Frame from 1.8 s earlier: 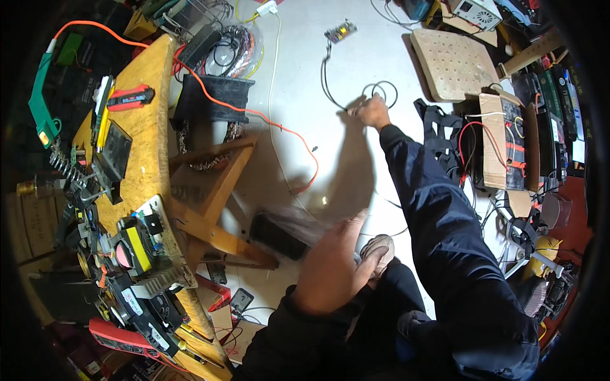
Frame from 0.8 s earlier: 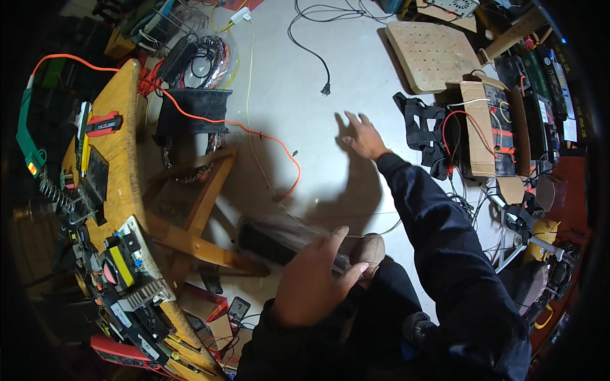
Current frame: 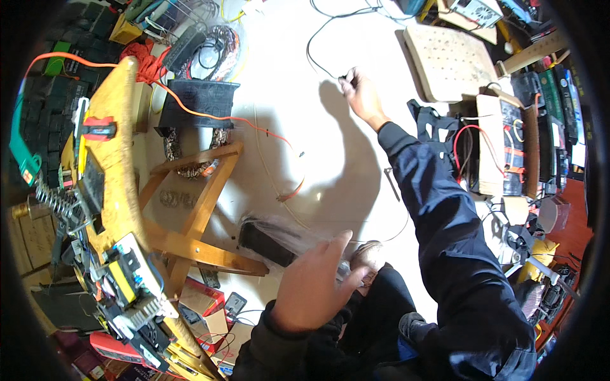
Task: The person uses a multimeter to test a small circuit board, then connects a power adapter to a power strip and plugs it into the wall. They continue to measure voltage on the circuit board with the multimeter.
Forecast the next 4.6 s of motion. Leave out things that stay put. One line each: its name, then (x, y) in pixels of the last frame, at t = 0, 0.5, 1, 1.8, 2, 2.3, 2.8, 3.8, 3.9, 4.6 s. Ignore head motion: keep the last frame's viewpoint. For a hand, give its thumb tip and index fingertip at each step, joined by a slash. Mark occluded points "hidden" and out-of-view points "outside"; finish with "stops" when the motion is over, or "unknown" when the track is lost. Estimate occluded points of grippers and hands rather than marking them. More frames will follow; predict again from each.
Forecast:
black power cord with plug: (315, 36) (390, 36) (318, 124) (299, 138) (279, 130) (283, 138) (289, 159) (301, 110) (301, 105) (303, 100)
white power strip: (396, 184) (396, 184) (396, 184) (388, 169) (373, 201) (374, 220) (364, 231) (354, 217) stops
left hand: (362, 273)/(342, 237) (371, 268)/(352, 238) (364, 222)/(372, 234) (348, 209)/(357, 205) (348, 208)/(355, 206) (344, 211)/(346, 205) (358, 231)/(356, 220) (359, 219)/(353, 209) (356, 220)/(349, 210) (350, 213)/(345, 207)
right hand: (341, 85)/(348, 81) (478, 144)/(467, 145) (371, 245)/(351, 251) (385, 186)/(394, 175) (373, 227)/(373, 207) (353, 247)/(377, 221) (350, 255)/(359, 238) (350, 236)/(359, 222) (346, 238)/(356, 225) (341, 241)/(353, 225)

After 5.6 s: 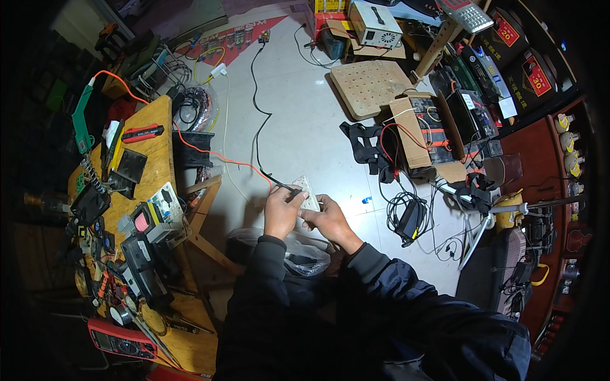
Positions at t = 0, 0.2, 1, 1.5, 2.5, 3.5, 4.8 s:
black power cord with plug: (261, 127) (261, 127) (263, 129) (274, 135) (266, 187) (279, 206) (280, 202)
white power strip: (306, 194) (306, 194) (319, 186) (337, 203) (322, 254) (328, 260) (330, 259)
right hand: (300, 211)/(308, 205) (300, 210)/(308, 204) (310, 205)/(316, 198) (329, 224)/(339, 211) (335, 271)/(334, 255) (343, 274)/(340, 261) (342, 275)/(341, 260)

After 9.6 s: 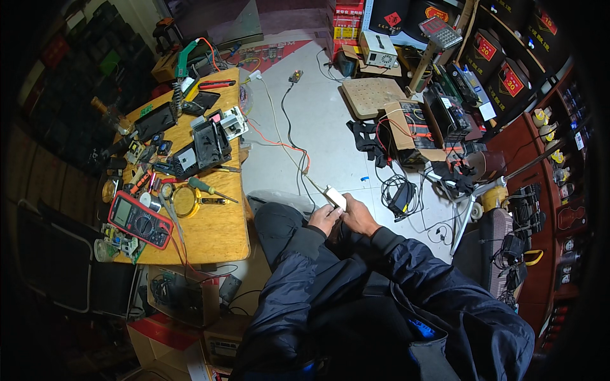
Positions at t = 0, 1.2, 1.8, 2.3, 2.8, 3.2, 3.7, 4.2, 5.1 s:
black power cord with plug: (298, 149) (299, 149) (299, 149) (299, 149) (299, 149) (299, 150) (311, 195) (337, 183) (324, 165)
white power strip: (335, 198) (335, 198) (336, 198) (336, 198) (337, 198) (337, 198) (377, 177) (377, 180) (342, 192)
left hand: (340, 209)/(336, 216) (340, 208)/(337, 214) (341, 209)/(337, 212) (341, 209)/(336, 214) (342, 209)/(336, 214) (341, 209)/(335, 215) (336, 207)/(328, 203) (353, 218)/(356, 224) (334, 204)/(335, 208)
right hand: (339, 212)/(342, 199) (340, 212)/(343, 200) (340, 212)/(344, 201) (341, 212)/(343, 200) (341, 212)/(343, 199) (341, 212)/(344, 200) (370, 192)/(374, 182) (371, 195)/(376, 188) (346, 209)/(346, 191)

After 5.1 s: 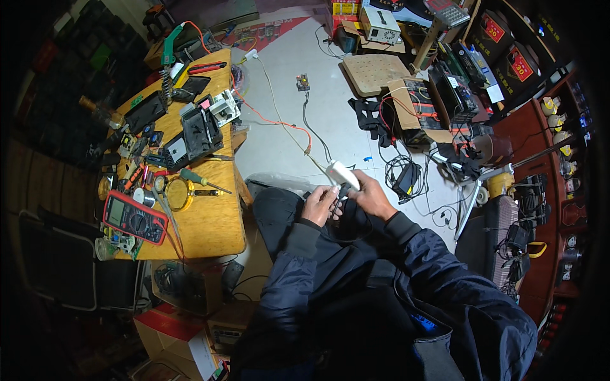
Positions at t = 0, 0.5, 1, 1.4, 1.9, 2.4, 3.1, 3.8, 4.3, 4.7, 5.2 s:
black power cord with plug: (324, 148) (321, 148) (322, 148) (322, 148) (322, 148) (334, 175) (319, 181) (313, 206) (314, 214) (323, 214) (317, 216)
white power strip: (343, 176) (329, 188) (331, 189) (331, 188) (331, 188) (370, 134) (341, 160) (313, 169) (310, 169) (320, 169) (315, 173)
left hand: (335, 189)/(336, 193) (336, 193)/(340, 205) (338, 194)/(338, 209) (339, 193)/(338, 208) (339, 194)/(339, 208) (331, 188)/(334, 184) (313, 188)/(314, 178) (304, 187)/(307, 177) (301, 194)/(306, 182) (311, 187)/(321, 180) (300, 192)/(309, 185)
right hand: (348, 193)/(348, 175) (341, 201)/(339, 186) (342, 202)/(344, 191) (342, 201)/(344, 189) (343, 201)/(343, 189) (366, 152)/(372, 133) (343, 183)/(341, 159) (325, 221)/(323, 208) (330, 224)/(323, 221) (337, 222)/(329, 215) (331, 224)/(326, 219)

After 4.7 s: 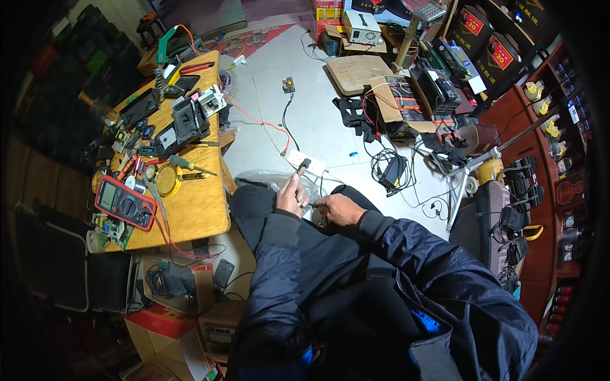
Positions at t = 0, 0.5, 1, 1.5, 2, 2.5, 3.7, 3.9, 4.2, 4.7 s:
small circuit board: (289, 86) (289, 86) (289, 86) (288, 86) (318, 124) (337, 141) (324, 150) (326, 157) stops
black power cord with plug: (309, 202) (303, 206) (308, 173) (361, 181) (329, 170) (416, 238) (344, 188) (362, 186) (361, 180) (358, 172)
white power strip: (306, 163) (301, 168) (308, 165) (342, 185) (371, 204) (394, 219) hidden hidden hidden hidden
left hand: (295, 174)/(304, 169) (285, 180)/(294, 175) (289, 175)/(292, 169) (289, 178)/(296, 174) (288, 179)/(295, 178) (265, 181)/(269, 178) (261, 202)/(260, 195) (261, 203)/(261, 196) (263, 200)/(263, 192) (264, 188)/(266, 182)
right hand: (324, 211)/(315, 205) (317, 213)/(313, 210) (326, 176)/(327, 176) (430, 196)/(430, 193) (433, 264)/(430, 263) (442, 250)/(448, 246) (354, 193)/(350, 191) (367, 190)/(367, 189) (363, 184)/(363, 184) (359, 181)/(366, 174)

